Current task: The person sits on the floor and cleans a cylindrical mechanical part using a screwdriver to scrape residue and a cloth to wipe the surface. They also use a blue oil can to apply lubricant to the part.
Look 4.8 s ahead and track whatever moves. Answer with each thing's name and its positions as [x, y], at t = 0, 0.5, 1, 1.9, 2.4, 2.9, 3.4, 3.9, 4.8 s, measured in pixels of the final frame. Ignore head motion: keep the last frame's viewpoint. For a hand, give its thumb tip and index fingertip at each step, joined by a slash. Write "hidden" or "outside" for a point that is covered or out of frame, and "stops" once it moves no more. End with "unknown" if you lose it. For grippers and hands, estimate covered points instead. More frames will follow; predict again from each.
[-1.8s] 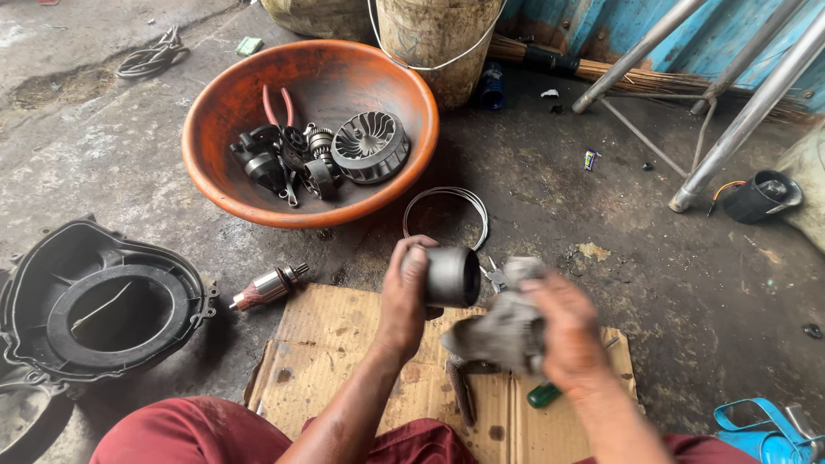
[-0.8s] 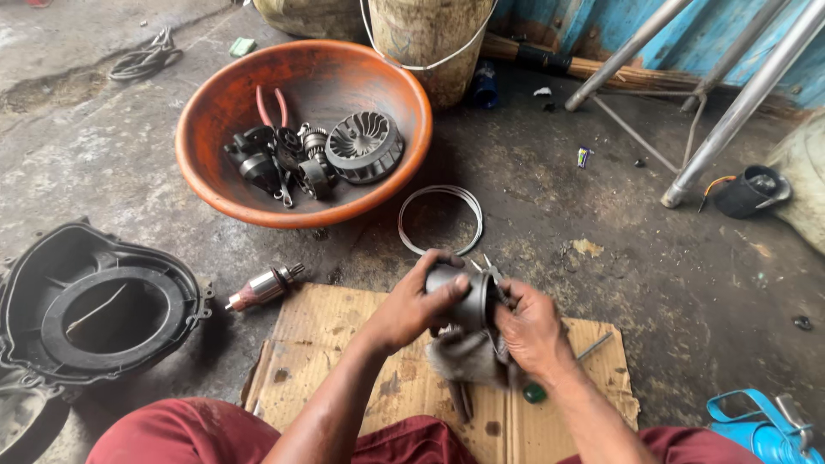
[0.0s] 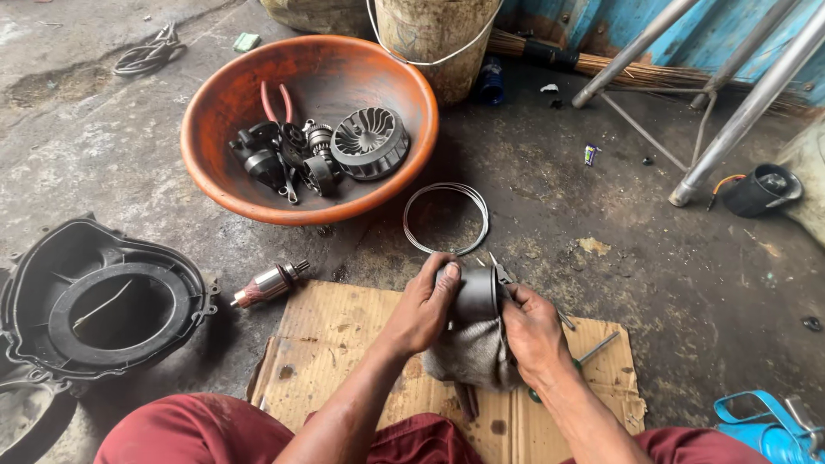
dark metal cylindrical housing: [472, 294] [453, 389] [446, 293] [420, 275] [448, 294] [449, 304] [434, 298] [450, 295] [466, 277]
grey cloth rag: [472, 354] [455, 344] [545, 306] [538, 302] [473, 344] [452, 348] [461, 355] [460, 347] [465, 372]
left hand: [454, 267]/[457, 264] [469, 353]/[463, 376] [419, 244]/[457, 280] [390, 231]/[420, 252] [435, 246]/[449, 270] [430, 257]/[450, 270] [413, 259]/[439, 263] [428, 257]/[447, 264] [465, 294]/[471, 233]
right hand: [492, 299]/[482, 292] [486, 369]/[467, 354] [607, 267]/[594, 253] [570, 311]/[558, 281] [482, 324]/[474, 318] [462, 378]/[456, 335] [491, 340]/[455, 325] [470, 338]/[459, 331] [488, 316]/[482, 307]

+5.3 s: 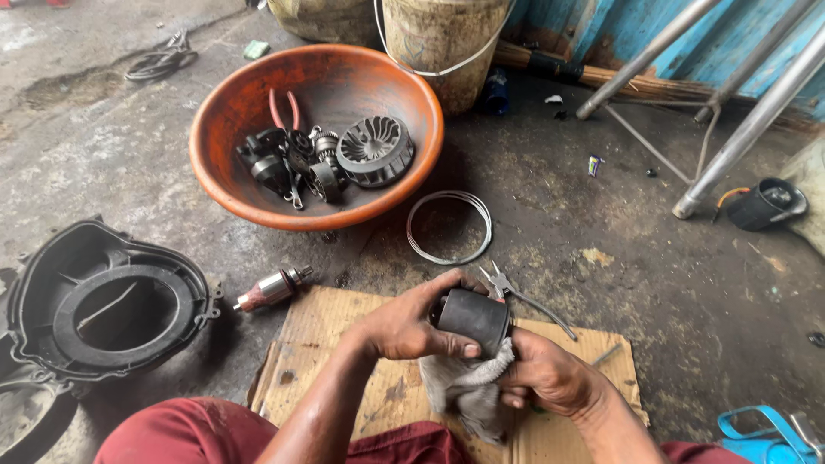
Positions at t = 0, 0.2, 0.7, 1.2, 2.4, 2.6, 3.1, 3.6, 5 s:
dark metal cylindrical housing: [473, 320] [473, 304] [452, 287] [470, 277] [481, 321] [463, 327] [469, 334] stops
grey cloth rag: [467, 384] [472, 377] [544, 332] [473, 347] [458, 382] [456, 385] [460, 387] [459, 389] [497, 318]
left hand: [474, 359]/[484, 298] [473, 351]/[478, 276] [441, 328]/[446, 249] [487, 303]/[467, 243] [479, 264]/[460, 252] [458, 269]/[453, 290] [473, 286]/[460, 308] [471, 291]/[466, 314] [465, 286]/[468, 337]
right hand: [491, 370]/[474, 350] [492, 347]/[479, 317] [585, 307]/[551, 292] [510, 299]/[509, 296] [488, 326]/[484, 307] [478, 324]/[470, 315] [481, 328]/[478, 322] [481, 337]/[477, 327] [500, 332]/[504, 318]

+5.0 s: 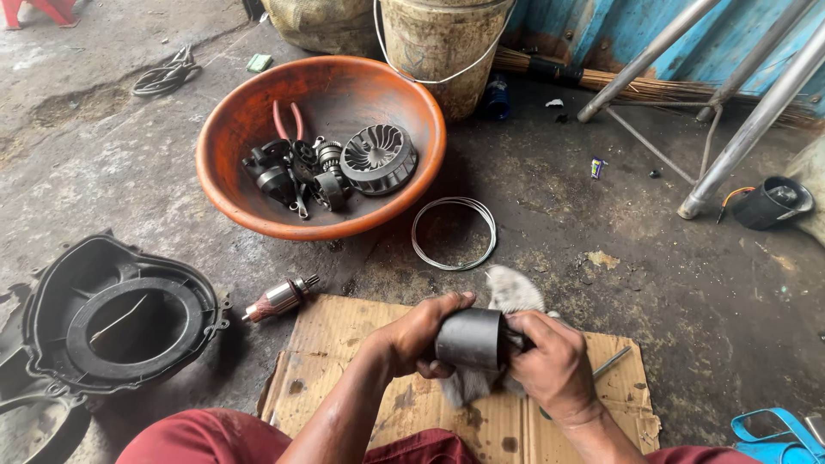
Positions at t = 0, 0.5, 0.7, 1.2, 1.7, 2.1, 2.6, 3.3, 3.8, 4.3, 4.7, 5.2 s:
dark metal cylindrical housing: [470, 339] [457, 325] [438, 307] [439, 297] [466, 337] [463, 304] [481, 303] [484, 304] [469, 298] [510, 338] [433, 294] [438, 301]
grey cloth rag: [503, 322] [571, 302] [551, 320] [519, 326] [499, 321] [490, 347] [512, 338] [511, 339] [498, 304] [529, 382] [508, 338] [508, 338]
left hand: [470, 291]/[474, 342] [439, 272]/[481, 303] [415, 260]/[461, 297] [413, 254]/[457, 290] [471, 289]/[472, 322] [444, 262]/[458, 282] [491, 321]/[483, 282] [486, 343]/[495, 282] [492, 297]/[479, 279] [522, 361]/[520, 310] [385, 265]/[431, 258] [408, 254]/[436, 266]
right hand: [506, 336]/[510, 322] [628, 287]/[604, 264] [633, 266]/[590, 245] [561, 298]/[543, 305] [481, 376]/[476, 369] [484, 343]/[479, 324] [507, 328]/[498, 330] [517, 314]/[501, 317] [486, 330]/[506, 294] [518, 316]/[496, 317] [670, 347]/[656, 319] outside/[800, 418]

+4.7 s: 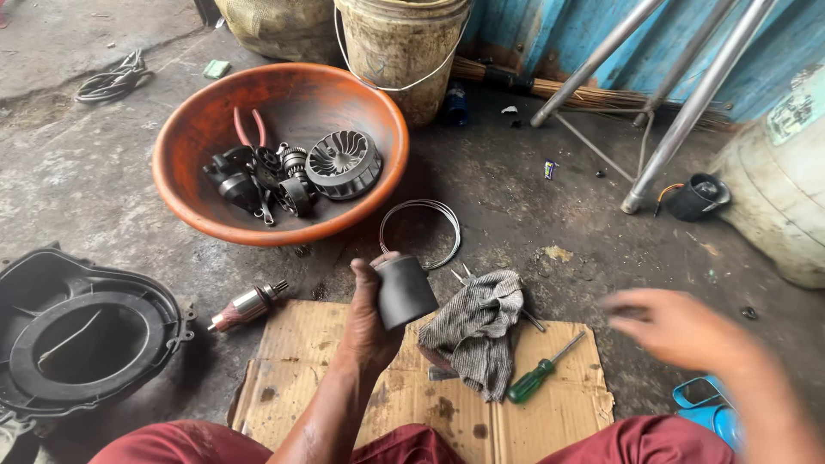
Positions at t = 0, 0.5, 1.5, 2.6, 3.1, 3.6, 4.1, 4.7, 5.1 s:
dark metal cylindrical housing: [404, 291] [407, 299] [387, 277] [397, 287] [390, 283] [395, 289] [395, 291] [408, 312] [389, 320]
blue oil can: [715, 423] [715, 423] [592, 311] [551, 308] [535, 317] [543, 314] [549, 318] [542, 311] [497, 313]
oil can pump top with spout: [703, 392] [703, 392] [591, 288] hidden hidden [425, 251] hidden hidden [525, 295]
left hand: [356, 266]/[400, 257] [378, 255]/[405, 266] [369, 258]/[385, 254] [365, 265]/[395, 268] [352, 256]/[402, 260] [361, 257]/[412, 265] [413, 277]/[381, 284] [439, 335]/[394, 278] [520, 349]/[472, 290]
right hand: [619, 329]/[607, 305] [739, 430]/[730, 386] [609, 307]/[623, 291] [614, 262]/[592, 279] [603, 273]/[574, 281] [607, 268]/[590, 261] [600, 271]/[591, 264] [626, 261]/[581, 264] [570, 259]/[544, 260]

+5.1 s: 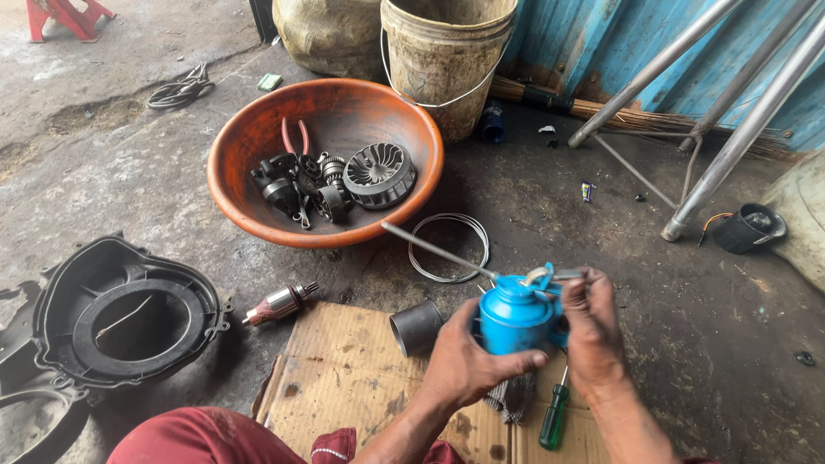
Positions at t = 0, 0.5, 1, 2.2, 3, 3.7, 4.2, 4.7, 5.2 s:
blue oil can: [516, 318] [511, 317] [513, 315] [497, 315] [488, 317] [358, 264] [368, 262] [457, 291] [474, 313]
oil can pump top with spout: [531, 284] [530, 284] [543, 287] [529, 282] [560, 259] [452, 279] [461, 282] [524, 248] [519, 275]
left hand: [541, 365]/[496, 303] [532, 357]/[510, 308] [509, 345]/[494, 293] [510, 363]/[482, 285] [504, 353]/[477, 287] [381, 280]/[333, 251] [391, 279]/[344, 248] [462, 328]/[454, 256] [476, 350]/[485, 288]
right hand: [598, 278]/[572, 278] [720, 269]/[720, 238] [548, 285]/[555, 284] [547, 284]/[560, 289] [588, 271]/[578, 280] [465, 296]/[467, 295] [481, 291]/[483, 293] [547, 273]/[550, 262] [558, 281]/[544, 271]

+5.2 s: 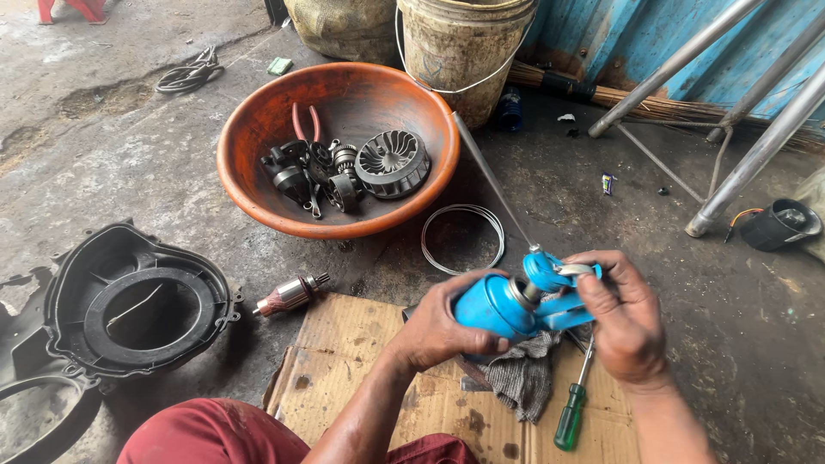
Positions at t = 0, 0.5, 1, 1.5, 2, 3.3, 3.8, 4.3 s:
dark metal cylindrical housing: [412, 316] [412, 316] [412, 316] [412, 316] [412, 316] [476, 308] [475, 315] [490, 324]
grey cloth rag: [520, 374] [520, 374] [520, 374] [520, 374] [543, 327] [611, 354] stops
blue oil can: [495, 309] [510, 311] [551, 285] [599, 288] [593, 295] stops
oil can pump top with spout: [544, 271] [549, 263] [573, 252] [605, 264] [609, 262] [606, 278] stops
left hand: [496, 348]/[505, 283] [517, 352]/[517, 286] [569, 321]/[534, 247] [593, 322]/[585, 259] [552, 358]/[539, 327] [474, 326]/[454, 285] [470, 291]/[465, 272] [474, 295]/[476, 281]
right hand: [585, 278]/[569, 267] [578, 265]/[567, 264] [593, 269]/[595, 252] [609, 279]/[619, 265] [613, 276]/[635, 256] [499, 337]/[506, 305] [502, 304]/[494, 292] [509, 291]/[490, 306]

